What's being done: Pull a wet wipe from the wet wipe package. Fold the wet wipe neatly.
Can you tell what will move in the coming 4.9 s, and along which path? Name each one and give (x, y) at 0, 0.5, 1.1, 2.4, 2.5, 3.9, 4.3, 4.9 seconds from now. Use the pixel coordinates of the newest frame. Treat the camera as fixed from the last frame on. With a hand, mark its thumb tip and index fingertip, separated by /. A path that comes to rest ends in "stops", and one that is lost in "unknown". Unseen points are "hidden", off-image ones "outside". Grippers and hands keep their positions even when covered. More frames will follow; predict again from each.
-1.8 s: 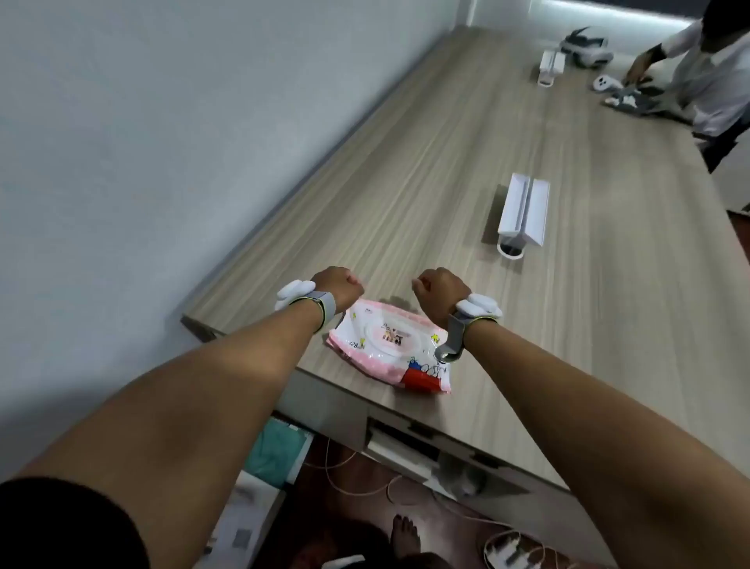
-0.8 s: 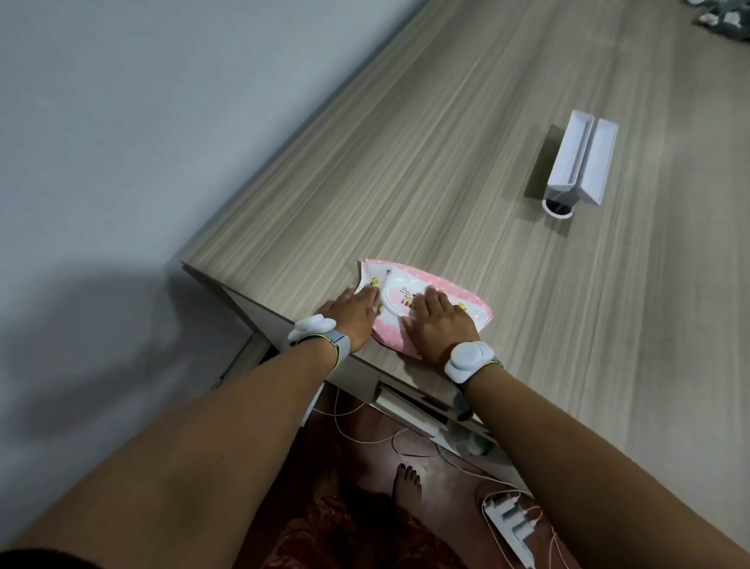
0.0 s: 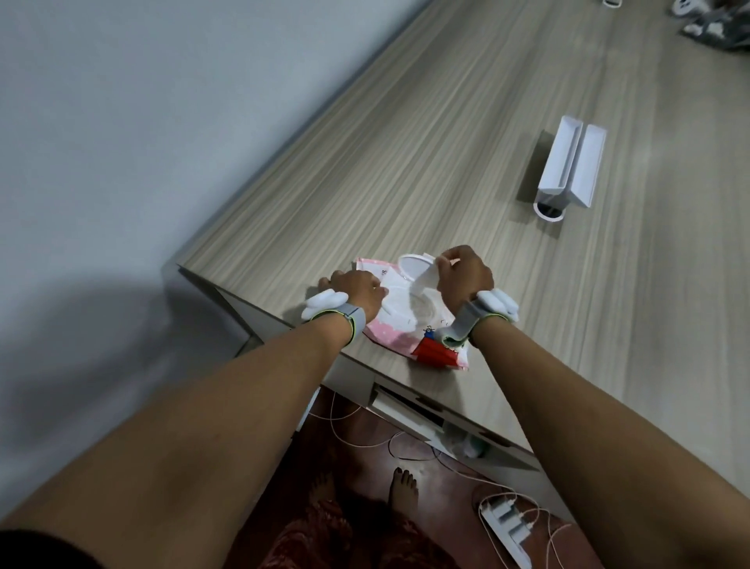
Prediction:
pink wet wipe package: (410, 314) (407, 310) (410, 314) (408, 312) (409, 313) (403, 363) (403, 363) hidden
white wet wipe: (424, 289) (400, 292) (419, 287) hidden hidden (302, 261) (49, 349) outside
left hand: (386, 286)/(379, 284) (388, 294)/(382, 288) (384, 297)/(379, 290) (390, 310)/(381, 290) (391, 310)/(381, 289) (286, 265)/(277, 255) outside/(2, 341) outside
right hand: (442, 257)/(442, 259) (405, 300)/(404, 299) (433, 264)/(428, 268) (418, 325)/(437, 312) (419, 325)/(437, 311) (330, 237)/(334, 238) (83, 304)/(105, 300) outside

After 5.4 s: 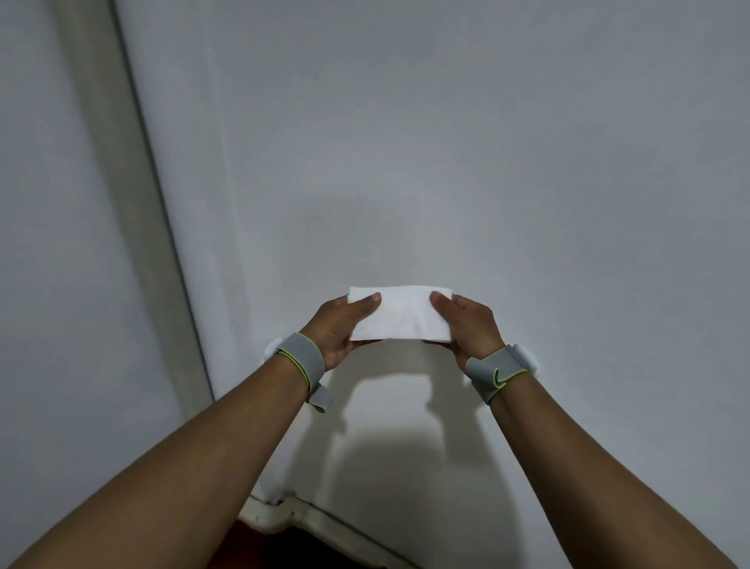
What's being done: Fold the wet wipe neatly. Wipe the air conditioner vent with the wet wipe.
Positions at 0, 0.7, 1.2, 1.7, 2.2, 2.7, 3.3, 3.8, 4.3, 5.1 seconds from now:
white wet wipe: (401, 313) (208, 265) (1, 259) outside outside outside outside outside outside hidden
left hand: (380, 299)/(382, 297) (163, 263)/(165, 257) outside outside outside outside outside unknown
right hand: (429, 296)/(426, 303) (227, 258)/(218, 244) (13, 257)/outside outside outside outside outside unknown

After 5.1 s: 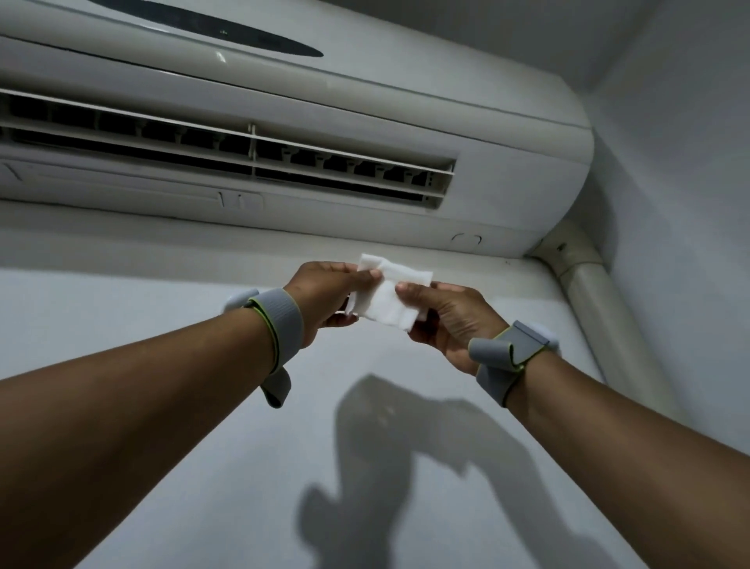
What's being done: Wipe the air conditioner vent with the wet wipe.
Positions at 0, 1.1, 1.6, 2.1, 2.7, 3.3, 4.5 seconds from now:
white wet wipe: (390, 292) (420, 174) (329, 167) (353, 168) (388, 168) (331, 156) (262, 137)
left hand: (379, 272)/(372, 277) (306, 292)/(296, 266) (293, 298)/(290, 261) (294, 296)/(291, 260) (301, 286)/(290, 252) (270, 295)/(269, 255) (261, 291)/(259, 254)
right hand: (395, 291)/(401, 291) (428, 188)/(417, 165) (334, 158)/(335, 158) (350, 164)/(368, 159) (395, 174)/(399, 165) (346, 167)/(335, 150) (274, 149)/(265, 127)

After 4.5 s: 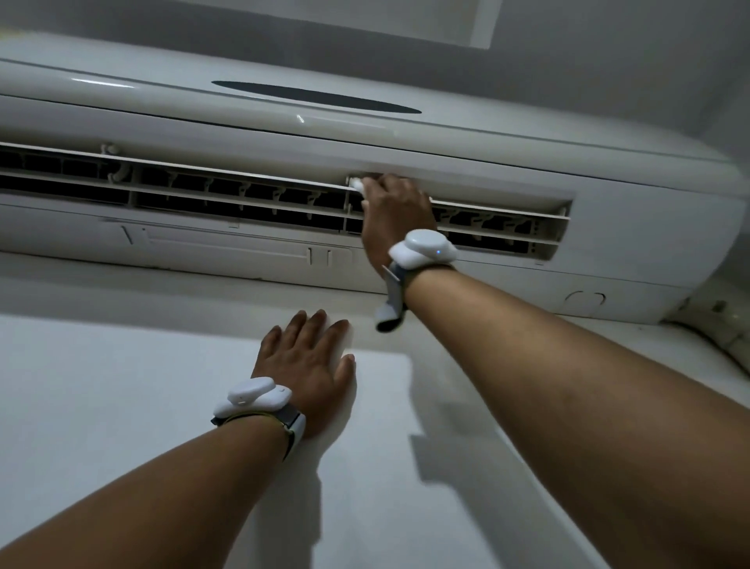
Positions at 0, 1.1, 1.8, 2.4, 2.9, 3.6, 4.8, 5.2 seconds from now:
white wet wipe: (357, 185) (415, 196) (439, 202) (475, 203) (361, 189) (380, 217) (477, 228) (493, 229)
left hand: (346, 354)/(343, 312) (361, 348)/(363, 325) (358, 346)/(363, 318) (360, 345)/(360, 319) (358, 350)/(360, 326) (359, 348)/(363, 325) (358, 343)/(360, 313) (356, 344)/(358, 317)
right hand: (370, 194)/(360, 177) (435, 210)/(422, 188) (466, 228)/(448, 191) (497, 218)/(481, 195) (387, 200)/(375, 178) (410, 234)/(388, 206) (508, 251)/(482, 220) (521, 251)/(500, 224)

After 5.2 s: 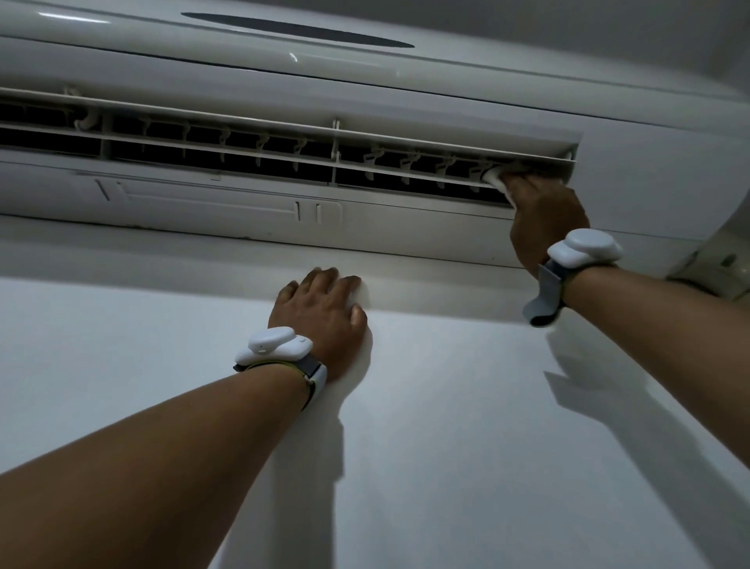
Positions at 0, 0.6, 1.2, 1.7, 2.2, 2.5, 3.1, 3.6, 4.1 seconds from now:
white wet wipe: (497, 181) (341, 156) (407, 174) (392, 170) (347, 166) (351, 169) (495, 188) (387, 171) (497, 189)
right hand: (526, 204)/(504, 175) (368, 169)/(346, 152) (439, 194)/(421, 152) (413, 173)/(391, 148) (359, 162)/(363, 163) (366, 173)/(360, 152) (507, 194)/(503, 181) (408, 181)/(391, 160) (506, 190)/(505, 180)

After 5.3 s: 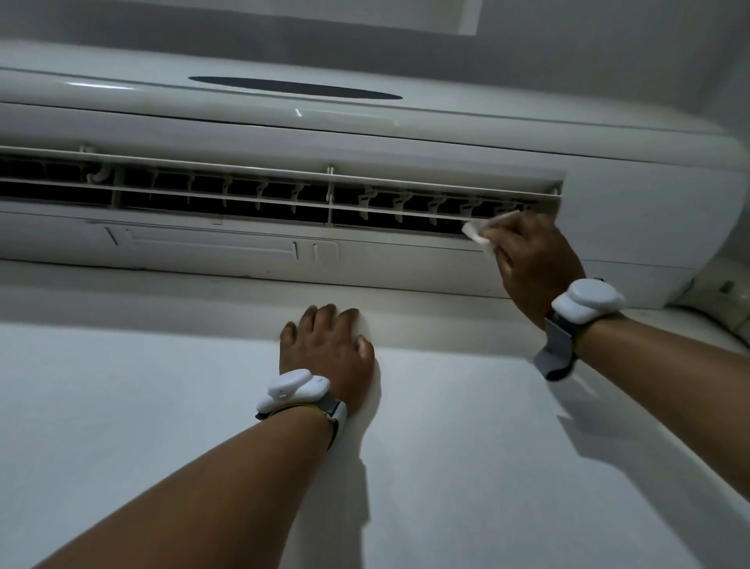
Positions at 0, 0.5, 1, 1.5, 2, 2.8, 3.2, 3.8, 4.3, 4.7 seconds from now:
white wet wipe: (480, 230) (470, 240) (352, 228) (416, 238) (333, 230) (497, 244) (435, 239) (499, 244) (371, 234) (323, 229)
left hand: (357, 334)/(352, 304) (360, 333)/(354, 306) (341, 330)/(345, 305) (341, 330)/(344, 304) (346, 330)/(348, 305) (340, 329)/(344, 304) (340, 331)/(345, 308) (340, 333)/(346, 309) (340, 334)/(350, 302) (323, 339)/(333, 303)
right hand: (493, 239)/(489, 232) (482, 255)/(469, 230) (367, 242)/(356, 220) (418, 235)/(430, 238) (350, 244)/(346, 226) (507, 256)/(504, 240) (446, 249)/(435, 223) (507, 252)/(497, 230) (392, 250)/(372, 213) (345, 248)/(325, 209)

